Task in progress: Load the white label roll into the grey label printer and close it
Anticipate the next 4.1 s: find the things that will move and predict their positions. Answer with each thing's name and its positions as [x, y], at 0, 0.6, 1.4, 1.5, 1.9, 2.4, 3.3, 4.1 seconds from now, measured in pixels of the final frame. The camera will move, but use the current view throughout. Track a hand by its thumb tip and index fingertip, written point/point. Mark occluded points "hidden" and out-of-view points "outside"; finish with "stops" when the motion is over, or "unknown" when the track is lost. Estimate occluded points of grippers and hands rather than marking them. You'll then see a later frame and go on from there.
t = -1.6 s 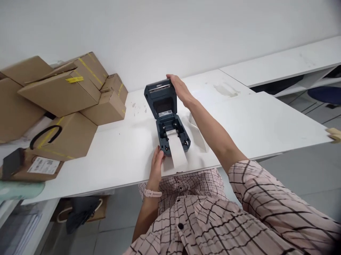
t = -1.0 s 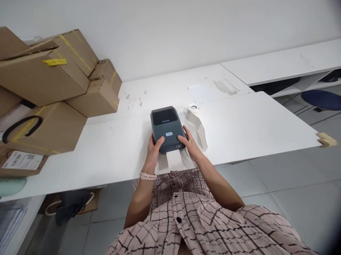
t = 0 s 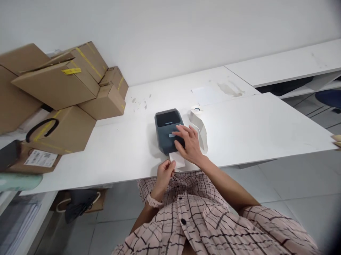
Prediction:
grey label printer: [169, 130] [171, 128] [166, 116] stops
small white paper roll with black core: [176, 160] [175, 150] [170, 131] [169, 130] [170, 132] [170, 132] [213, 128] [213, 128]
large white label roll: [196, 113] [196, 113] [196, 113] [196, 113] [196, 113] [196, 113] [196, 113] [183, 106]
left hand: [175, 161]/[172, 170] [151, 136]/[152, 126] [163, 132]/[162, 130] [160, 132]/[161, 129] [159, 133]/[159, 128] [159, 132]/[157, 127] stops
right hand: [177, 142]/[174, 127] [191, 136]/[192, 121] [171, 122]/[166, 122] [171, 128]/[168, 130] [171, 130]/[165, 131] [175, 137]/[164, 135] [219, 128]/[212, 118] [181, 118]/[173, 107]

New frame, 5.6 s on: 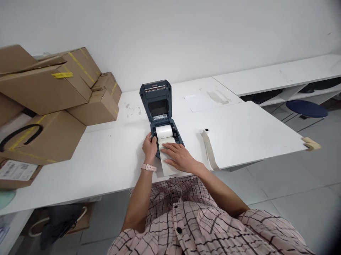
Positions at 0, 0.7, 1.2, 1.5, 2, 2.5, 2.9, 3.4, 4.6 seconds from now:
grey label printer: [161, 121] [161, 121] [161, 122] [165, 134] [165, 136] [165, 136] [166, 138] [164, 137] [161, 127]
large white label roll: [164, 131] [165, 131] [166, 138] [166, 138] [166, 138] [166, 138] [177, 170] [173, 168] [173, 168]
left hand: [154, 138]/[152, 132] [155, 136]/[153, 133] [160, 154]/[156, 146] [142, 144]/[142, 138] [161, 144]/[158, 139] [161, 154]/[155, 151] [168, 169]/[169, 177] [154, 148]/[152, 142] [143, 133]/[145, 124]
right hand: [164, 160]/[159, 151] [166, 162]/[161, 153] [168, 73]/[159, 75] [181, 122]/[172, 118] [177, 142]/[180, 131] [178, 142]/[180, 132] [175, 147]/[172, 137] [171, 150]/[170, 139] [180, 121]/[179, 107]

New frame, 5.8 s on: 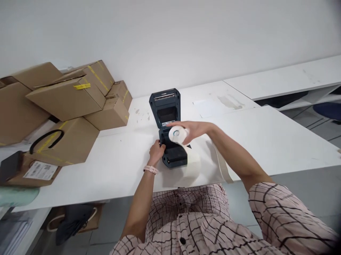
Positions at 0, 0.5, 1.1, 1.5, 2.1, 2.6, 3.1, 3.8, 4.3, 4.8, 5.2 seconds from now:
grey label printer: [169, 130] [169, 128] [170, 127] [170, 127] [169, 126] [170, 128] [170, 128] [170, 129] [173, 139] [174, 142] [175, 142]
small white paper roll with black core: [223, 167] [223, 167] [217, 132] [171, 141] [170, 143] [174, 145] [174, 144] [183, 167] stops
large white label roll: [178, 135] [197, 125] [198, 129] stops
left hand: [163, 145]/[162, 142] [162, 144]/[162, 143] [163, 144]/[163, 142] [163, 144]/[164, 142] [166, 144]/[163, 141] [167, 143]/[163, 141] [169, 142]/[163, 141] [179, 161]/[159, 150] [170, 160]/[159, 150] [172, 153]/[166, 146] [172, 154]/[166, 148]
right hand: [183, 144]/[167, 126] [199, 132]/[193, 120] [212, 139]/[202, 133] [172, 143]/[166, 138] [176, 155]/[171, 155] [176, 158]/[171, 156] [176, 158]/[172, 155] [176, 87]/[174, 79] [183, 140]/[179, 136] [184, 150]/[190, 138] [184, 152]/[191, 138]

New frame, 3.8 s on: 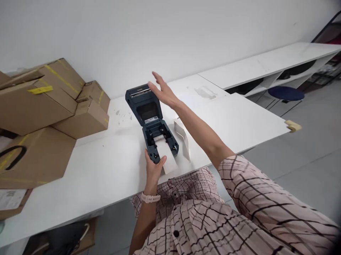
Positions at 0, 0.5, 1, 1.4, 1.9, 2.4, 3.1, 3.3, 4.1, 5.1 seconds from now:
grey label printer: [153, 125] [157, 135] [159, 138] [159, 138] [160, 138] [157, 141] [156, 132] [155, 129] stops
small white paper roll with black core: [159, 139] [159, 139] [159, 139] [159, 139] [171, 162] [167, 165] [160, 139] [160, 139] [159, 138] [215, 127]
left hand: [166, 155]/[145, 149] [157, 155]/[146, 149] [158, 149]/[152, 144] [158, 150]/[152, 146] [165, 165]/[168, 173] [166, 165]/[167, 175] [143, 153]/[144, 154] [147, 141]/[143, 139] [149, 142]/[139, 133] [150, 141]/[140, 134]
right hand: [150, 82]/[148, 75] [165, 134]/[161, 130] [169, 144]/[174, 131] [169, 145]/[175, 132] [169, 145]/[175, 132] [165, 150]/[161, 137] [167, 129]/[166, 112] [155, 105]/[157, 90] [160, 137]/[156, 139] [217, 133]/[210, 129]

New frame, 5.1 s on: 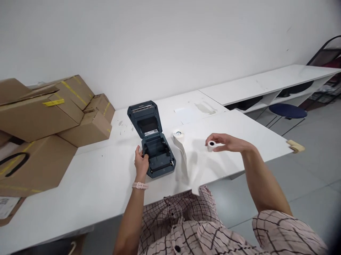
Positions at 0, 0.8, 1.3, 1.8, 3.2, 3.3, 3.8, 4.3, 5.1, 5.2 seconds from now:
grey label printer: [153, 140] [153, 141] [150, 137] [152, 137] [151, 139] [150, 139] [155, 153] stops
small white paper roll with black core: [212, 145] [197, 146] stops
large white label roll: [178, 136] [176, 136] [153, 147] [155, 149] [154, 148] [154, 148] [154, 148] [154, 148] [166, 184] [165, 183]
left hand: [148, 154]/[139, 146] [148, 154]/[139, 146] [148, 154]/[138, 146] [148, 154]/[137, 146] [157, 167]/[145, 160] [157, 167]/[146, 160] [144, 161]/[136, 157] [153, 164]/[149, 159] [165, 181]/[165, 183] [161, 181]/[164, 185]
right hand: [213, 151]/[207, 146] [180, 142]/[173, 133] [155, 154]/[149, 145] [154, 157]/[150, 147] [154, 106]/[153, 102] [153, 100]/[149, 101] [166, 153]/[167, 143] [167, 157]/[172, 147] [168, 158]/[170, 146] [165, 162]/[164, 152]

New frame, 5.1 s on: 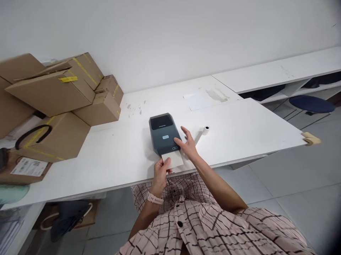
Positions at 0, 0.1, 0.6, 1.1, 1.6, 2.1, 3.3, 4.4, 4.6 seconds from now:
grey label printer: [164, 135] [163, 133] [163, 133] [164, 133] [162, 125] [160, 118] [161, 122] [158, 120] [161, 121]
small white paper roll with black core: [206, 130] [206, 130] [206, 130] [206, 130] [206, 130] [206, 130] [206, 130] [161, 131] [164, 135]
large white label roll: [173, 159] [172, 158] [171, 159] [171, 159] [171, 159] [171, 159] [187, 116] [183, 120] [183, 120]
left hand: [172, 157]/[171, 160] [168, 157]/[169, 161] [150, 144]/[149, 138] [151, 147]/[150, 139] [142, 128]/[141, 120] [156, 135]/[151, 131] [154, 136]/[153, 131] stops
right hand: [175, 138]/[178, 127] [173, 140]/[172, 132] [170, 145]/[171, 132] [178, 144]/[178, 133] [174, 121]/[173, 108] [155, 89]/[161, 73] [188, 123]/[184, 113] [160, 134]/[158, 131] [161, 137]/[158, 132]

